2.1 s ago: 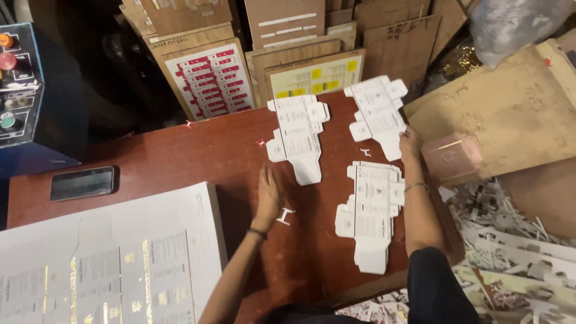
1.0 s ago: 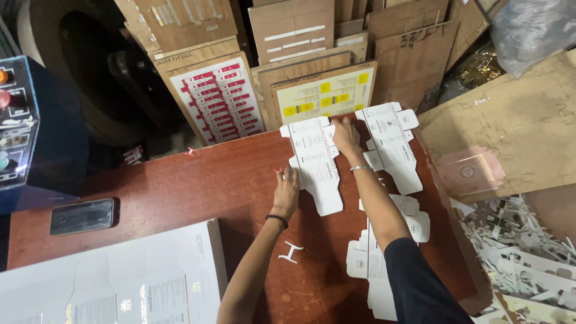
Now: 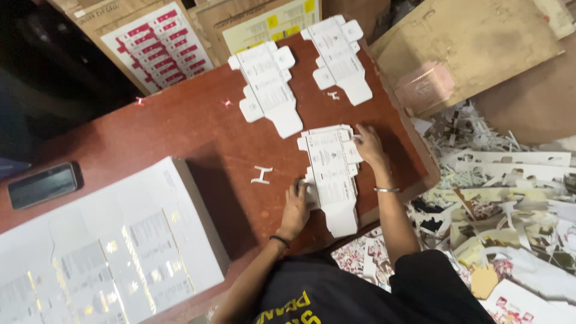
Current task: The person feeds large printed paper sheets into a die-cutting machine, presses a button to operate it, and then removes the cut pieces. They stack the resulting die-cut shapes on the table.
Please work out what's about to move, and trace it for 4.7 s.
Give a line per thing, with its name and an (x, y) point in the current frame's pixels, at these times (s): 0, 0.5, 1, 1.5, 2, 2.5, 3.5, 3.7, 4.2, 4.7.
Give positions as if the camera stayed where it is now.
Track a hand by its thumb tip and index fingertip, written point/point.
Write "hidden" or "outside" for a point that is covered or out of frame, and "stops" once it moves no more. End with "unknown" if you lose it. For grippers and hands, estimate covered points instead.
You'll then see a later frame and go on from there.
bunch of white die-cut carton blanks: (331, 176) (328, 181) (266, 227) (190, 264) (177, 287) (173, 288) (181, 288) (176, 279) (224, 187) (332, 43)
left hand: (311, 205)/(308, 184) (306, 207)/(309, 186) (265, 232)/(262, 217) (219, 255)/(216, 252) (220, 268)/(215, 256) (217, 268)/(214, 258) (233, 270)/(228, 255) (218, 265)/(213, 256) (231, 200)/(222, 190) (275, 182)/(262, 169)
right hand: (356, 137)/(359, 125) (353, 149)/(359, 145) (284, 187)/(286, 172) (193, 300)/(170, 298) outside outside outside (195, 291)/(181, 277) (284, 194)/(285, 175) (360, 65)/(363, 49)

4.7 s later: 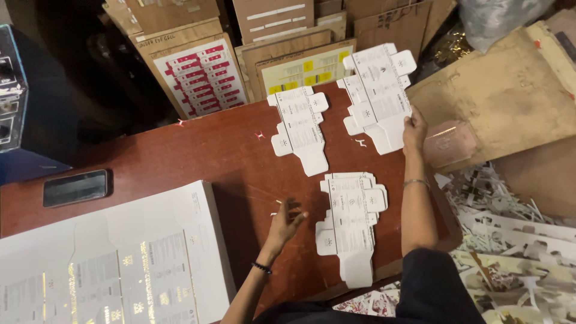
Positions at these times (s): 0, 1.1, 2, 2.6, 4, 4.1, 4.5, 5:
bunch of white die-cut carton blanks: (381, 93) (368, 117) stops
bunch of white die-cut carton blanks: (351, 223) (352, 229) (207, 280) (218, 282) (210, 258) (188, 264) (243, 165) (238, 138)
left hand: (306, 213)/(294, 199) (328, 261)/(335, 233) (245, 269)/(242, 254) (251, 274)/(255, 260) (223, 273)/(216, 260) (211, 266)/(206, 253) (216, 223)/(201, 208) (208, 247)/(202, 234)
right hand: (403, 116)/(408, 102) (374, 196)/(379, 193) (239, 291)/(238, 287) outside (233, 304)/(249, 275) (250, 277)/(257, 245) (280, 186)/(280, 170) (263, 158)/(263, 150)

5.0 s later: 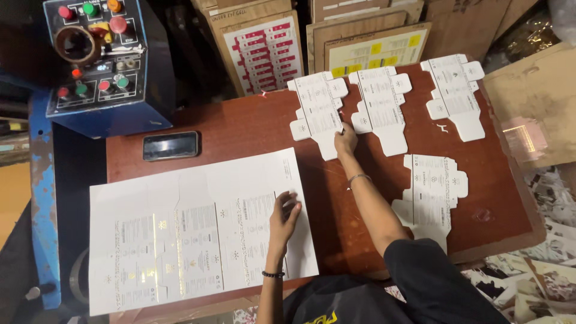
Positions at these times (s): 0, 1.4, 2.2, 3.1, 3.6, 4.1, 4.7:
large printed paper sheet: hidden hidden hidden hidden outside (197, 224) (204, 215)
left hand: (298, 207)/(289, 195) (391, 236)/(392, 208) (128, 261)/(95, 262) (70, 268)/(78, 259) (14, 304)/(36, 279) (92, 270)/(114, 255) (110, 297)/(93, 262)
right hand: (337, 134)/(338, 127) (453, 181)/(462, 173) (281, 164)/(294, 142) outside outside (315, 239)/(301, 239) (288, 144)/(287, 129)

